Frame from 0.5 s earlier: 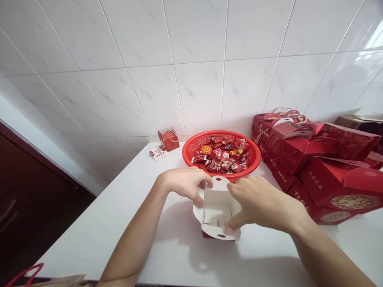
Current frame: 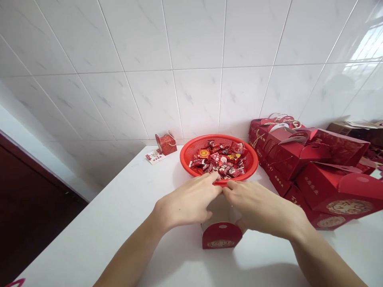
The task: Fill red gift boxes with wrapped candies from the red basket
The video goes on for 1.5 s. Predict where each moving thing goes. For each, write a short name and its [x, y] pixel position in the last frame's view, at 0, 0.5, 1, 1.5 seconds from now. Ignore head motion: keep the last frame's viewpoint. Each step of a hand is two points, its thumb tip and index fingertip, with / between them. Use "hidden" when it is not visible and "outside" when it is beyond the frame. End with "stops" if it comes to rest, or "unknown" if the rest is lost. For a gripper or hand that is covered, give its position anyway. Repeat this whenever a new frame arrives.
red gift box with white interior: [221, 223] [217, 227] [208, 220] [213, 217]
right hand: [241, 214]/[230, 206] [224, 237]/[234, 216] [225, 239]/[235, 219] [229, 233]/[234, 211]

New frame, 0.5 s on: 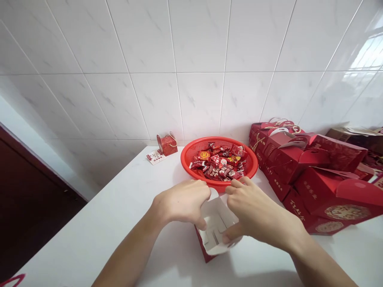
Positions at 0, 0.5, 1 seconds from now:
red gift box with white interior: [215, 229] [207, 222] [212, 219]

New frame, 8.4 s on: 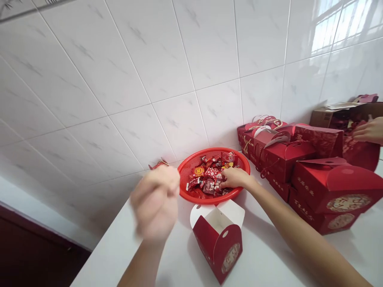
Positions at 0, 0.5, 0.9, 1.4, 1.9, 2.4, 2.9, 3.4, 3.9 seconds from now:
bunch of red and gold wrapped candies: hidden hidden [206, 179] [210, 167] [208, 171] [209, 163] [211, 168] [210, 170] [217, 164]
right hand: [221, 186]/[224, 181] [221, 187]/[224, 183] [219, 186]/[222, 182] [211, 172]/[214, 170] [212, 175]/[215, 171] [213, 158]/[209, 166] [214, 171]/[216, 162] [213, 172]/[215, 166] [215, 163]/[220, 161]

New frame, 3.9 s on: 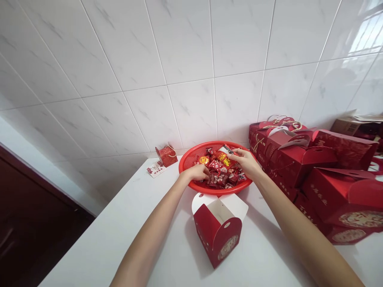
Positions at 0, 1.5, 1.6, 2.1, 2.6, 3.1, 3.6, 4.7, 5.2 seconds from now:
left hand: [206, 177]/[210, 177] [206, 186]/[210, 173] [205, 186]/[209, 176] [209, 168]/[208, 166] [215, 185]/[221, 177] [213, 179]/[219, 171] [206, 163]/[215, 157] [205, 176]/[205, 178] [229, 177]/[233, 176]

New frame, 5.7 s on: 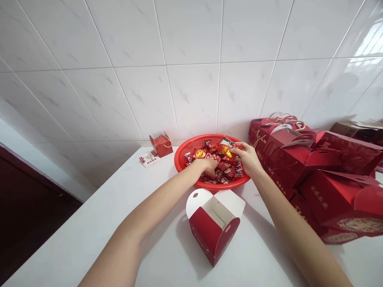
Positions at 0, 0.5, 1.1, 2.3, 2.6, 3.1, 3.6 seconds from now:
bunch of red and gold wrapped candies: [226, 149] [228, 149] [227, 148] [229, 153] [232, 149] [233, 148] [233, 145]
left hand: [213, 179]/[214, 174] [223, 185]/[231, 178] [214, 162]/[218, 157] [222, 161]/[229, 146] [213, 165]/[222, 160] [213, 173]/[217, 168] [212, 191]/[212, 189]
right hand: [229, 150]/[233, 145] [230, 149]/[233, 145] [230, 149]/[233, 145] [227, 148]/[231, 146] [234, 144]/[240, 143] [233, 145]/[237, 142] [232, 141]/[237, 137]

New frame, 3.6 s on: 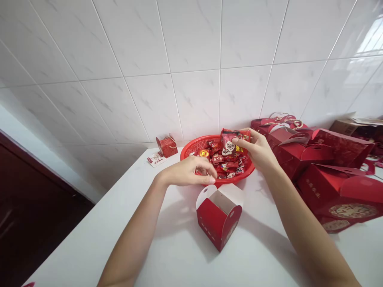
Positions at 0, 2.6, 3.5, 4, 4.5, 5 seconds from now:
red gift box with white interior: [219, 216] [221, 222] [217, 224] [210, 227] [210, 226] [207, 230]
bunch of red and gold wrapped candies: [233, 143] [210, 213] [210, 213] [210, 213] hidden hidden
left hand: [215, 183]/[216, 182] [210, 225]/[196, 220] [199, 223]/[196, 206] [194, 214]/[195, 196] [208, 202]/[205, 204] [199, 221]/[198, 205]
right hand: [232, 139]/[237, 136] [233, 208]/[223, 197] [233, 220]/[210, 185] [228, 236]/[201, 204] [222, 215]/[215, 209] [197, 232]/[206, 207]

